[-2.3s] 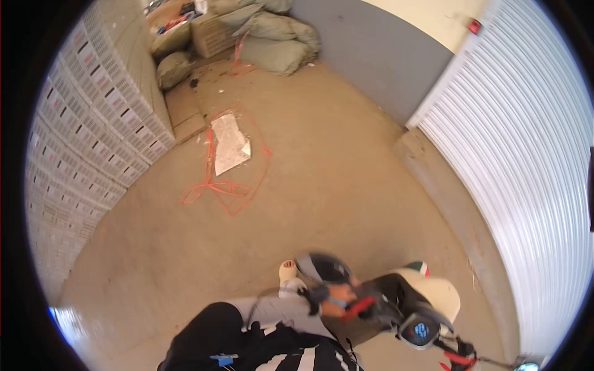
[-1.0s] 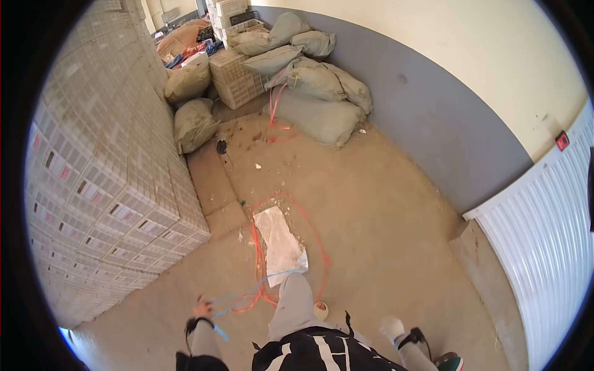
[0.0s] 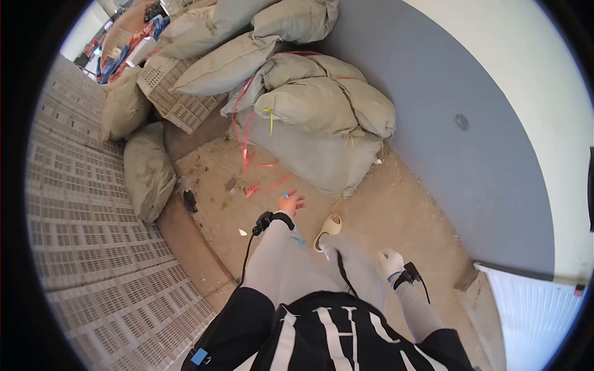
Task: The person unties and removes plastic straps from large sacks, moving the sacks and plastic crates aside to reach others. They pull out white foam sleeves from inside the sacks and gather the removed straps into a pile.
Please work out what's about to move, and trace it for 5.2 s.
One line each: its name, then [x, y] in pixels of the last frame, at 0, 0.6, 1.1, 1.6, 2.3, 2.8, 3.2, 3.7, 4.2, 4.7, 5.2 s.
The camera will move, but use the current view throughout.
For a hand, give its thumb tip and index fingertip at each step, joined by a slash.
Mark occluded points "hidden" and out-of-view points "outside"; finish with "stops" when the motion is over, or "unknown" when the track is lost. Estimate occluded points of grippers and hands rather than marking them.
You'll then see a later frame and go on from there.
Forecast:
blue plastic strap: [293, 227] [288, 125] [285, 62] [271, 62] [274, 28] [277, 28] [280, 18] [501, 34] [412, 210] [422, 208] [331, 226]
green sack with yellow stitching: [309, 107] [306, 95] [296, 36] [275, 41] [270, 23] [278, 23] [292, 17] [485, 59] [516, 269] [471, 256] [456, 211]
left hand: [298, 194]/[294, 189] [308, 115]/[307, 118] [297, 58]/[296, 64] [284, 58]/[282, 62] [289, 23]/[288, 26] [292, 23]/[291, 27] [292, 13]/[294, 15] [524, 62]/[523, 68] [411, 220]/[403, 224] [410, 196]/[410, 208] [294, 252]/[301, 254]
right hand: [379, 254]/[381, 256] [333, 163]/[334, 168] [324, 45]/[328, 43] [297, 41]/[295, 33] [296, 23]/[298, 18] [304, 17]/[303, 11] [320, 22]/[308, 15] [566, 110]/[561, 106] [561, 267]/[555, 267] [512, 229]/[509, 233] [460, 190]/[461, 190]

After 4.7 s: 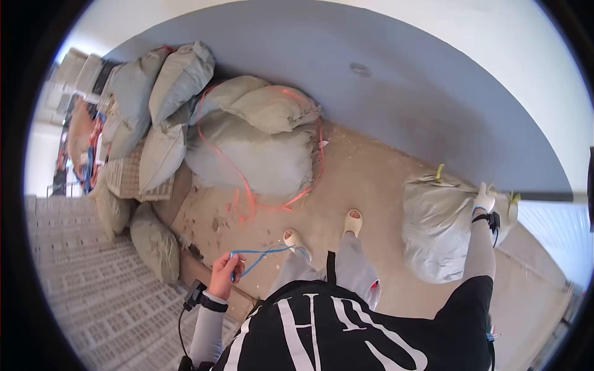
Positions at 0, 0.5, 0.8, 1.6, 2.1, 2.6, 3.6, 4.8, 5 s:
blue plastic strap: [262, 254] [250, 264] [233, 253] [215, 147] [173, 131] [167, 148] [161, 135] [155, 196] [161, 195]
green sack with yellow stitching: [444, 227] [406, 170] stops
green sack with green stitching: [276, 108] [276, 108] [276, 108] [211, 94] [184, 115] [170, 128] [193, 54] [345, 181] [336, 243]
left hand: [234, 255]/[242, 262] [226, 293]/[233, 292] [238, 271]/[229, 260] [227, 139]/[216, 140] [177, 117]/[178, 126] [160, 133]/[156, 136] [156, 125]/[163, 116] [153, 192]/[158, 187] [154, 176]/[162, 172]
right hand: [483, 183]/[483, 186] [376, 174]/[382, 171] [294, 155]/[298, 157] [192, 97]/[198, 102] [172, 104]/[176, 97] [161, 112]/[163, 108] [233, 3]/outside [364, 196]/[374, 191] [328, 321]/[342, 312]

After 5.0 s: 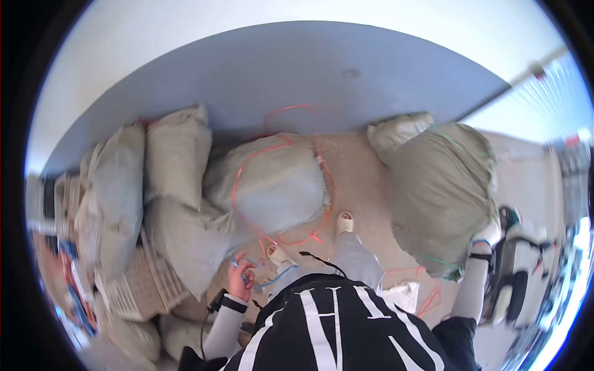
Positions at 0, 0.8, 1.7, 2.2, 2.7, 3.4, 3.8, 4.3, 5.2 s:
blue plastic strap: [269, 275] [283, 224] [226, 299] [171, 318] [124, 260] [123, 247] [115, 246] [120, 249] [111, 287]
green sack with green stitching: [442, 195] [444, 249] hidden hidden [374, 209] stops
green sack with red stitching: [118, 195] [118, 195] [118, 195] [118, 195] [143, 218] [153, 212] [144, 215] [149, 218] [144, 239]
left hand: [244, 260]/[243, 250] [286, 240]/[287, 236] [223, 315]/[217, 314] [171, 324]/[172, 321] [142, 228]/[132, 221] [137, 237]/[136, 234] [126, 237]/[124, 234] [131, 244]/[130, 242] [125, 279]/[121, 280]
right hand: [490, 215]/[489, 208] [496, 216]/[500, 219] [147, 184]/[148, 168] [104, 213]/[101, 211] [147, 277]/[146, 277] [149, 247]/[142, 243] [153, 238]/[151, 235] [149, 240]/[152, 240] [147, 274]/[147, 271]

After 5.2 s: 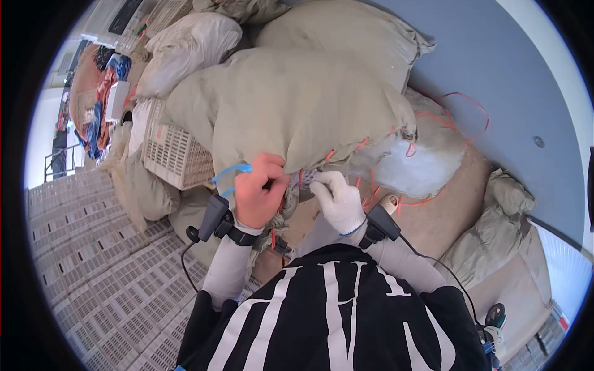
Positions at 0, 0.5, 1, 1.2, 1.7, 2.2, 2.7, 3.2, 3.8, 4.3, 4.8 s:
blue plastic strap: [230, 174] [201, 192] [202, 195] [201, 197] [181, 258] [148, 338] [75, 238] [122, 248] [176, 220] [122, 259] [132, 282]
green sack with red stitching: [297, 111] [290, 118] [292, 118] [286, 117] [274, 124] [307, 118] [164, 71] [66, 113] [130, 103] stops
white foam net sleeve: [311, 178] [287, 210] [304, 204] [281, 198] hidden hidden hidden hidden hidden hidden hidden
green sack with red stitching: [148, 188] [148, 188] [148, 188] [148, 188] [148, 188] [148, 188] [148, 188] [148, 188] [145, 183] [119, 221] [143, 240]
left hand: [281, 175]/[275, 177] [240, 191]/[244, 190] [249, 194]/[248, 190] [261, 194]/[260, 182] [241, 249]/[233, 236] unknown
right hand: [320, 184]/[323, 179] [302, 237]/[301, 234] [321, 220]/[326, 209] [295, 210]/[289, 198] [307, 230]/[302, 221] [347, 276]/[346, 260] [112, 222]/[113, 207] [143, 196]/[144, 193] [248, 227]/[253, 228] [118, 232]/[123, 225] [132, 251]/[135, 243]

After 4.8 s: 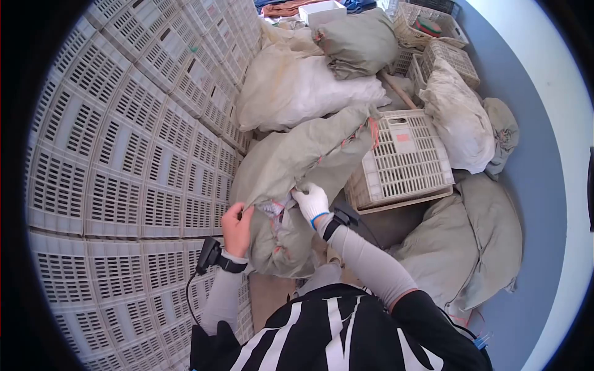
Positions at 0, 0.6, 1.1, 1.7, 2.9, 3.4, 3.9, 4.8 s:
blue plastic strap: [239, 215] [209, 181] [255, 232] hidden hidden hidden hidden [221, 203]
green sack with red stitching: [292, 181] [284, 177] [290, 185] [251, 311] [250, 343] hidden hidden [242, 182]
stained green sack with yellow stitching: [267, 210] [267, 210] [267, 210] [267, 210] [267, 210] hidden hidden [376, 96]
left hand: [252, 208]/[250, 207] [238, 178]/[239, 169] [299, 227]/[302, 222] outside/[173, 365] [231, 369]/[232, 370] unknown
right hand: [293, 189]/[302, 184] [302, 178]/[304, 171] [353, 229]/[344, 231] [328, 263]/[325, 255] [291, 257]/[295, 252] unknown

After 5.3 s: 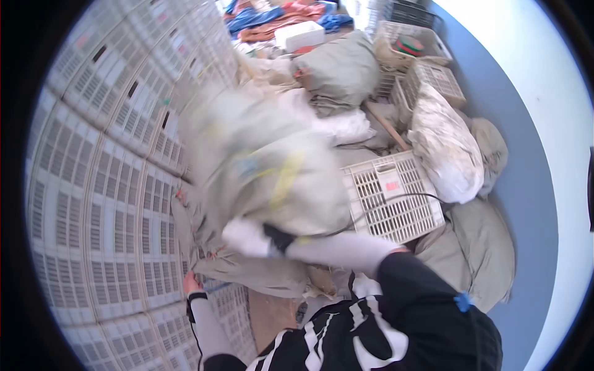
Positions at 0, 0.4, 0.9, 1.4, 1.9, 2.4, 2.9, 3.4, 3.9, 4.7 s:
blue plastic strap: [217, 286] [214, 297] [216, 278] [220, 256] [219, 259] [218, 262] [252, 285] [275, 300] [300, 313] [409, 364]
green sack with red stitching: [232, 260] [225, 252] [214, 241] [214, 241] [214, 241] [214, 241] [246, 251] [270, 269] [308, 304] [408, 356]
stained green sack with yellow stitching: [265, 167] [245, 233] [252, 234] [240, 240] [242, 238] [251, 228] [383, 275] outside outside outside
left hand: [191, 270]/[193, 271] [181, 258]/[186, 256] [222, 247]/[222, 248] [232, 263]/[229, 252] [228, 256]/[212, 229] [235, 257]/[223, 238] [245, 260]/[243, 265] [248, 267]/[246, 266] [311, 300]/[314, 291] [418, 359]/[416, 352]
right hand: [235, 243]/[233, 241] [246, 291]/[248, 291] [245, 295]/[243, 292] [246, 233]/[248, 230] [244, 240]/[232, 231] [284, 229]/[268, 218] [508, 319]/[521, 307] unknown

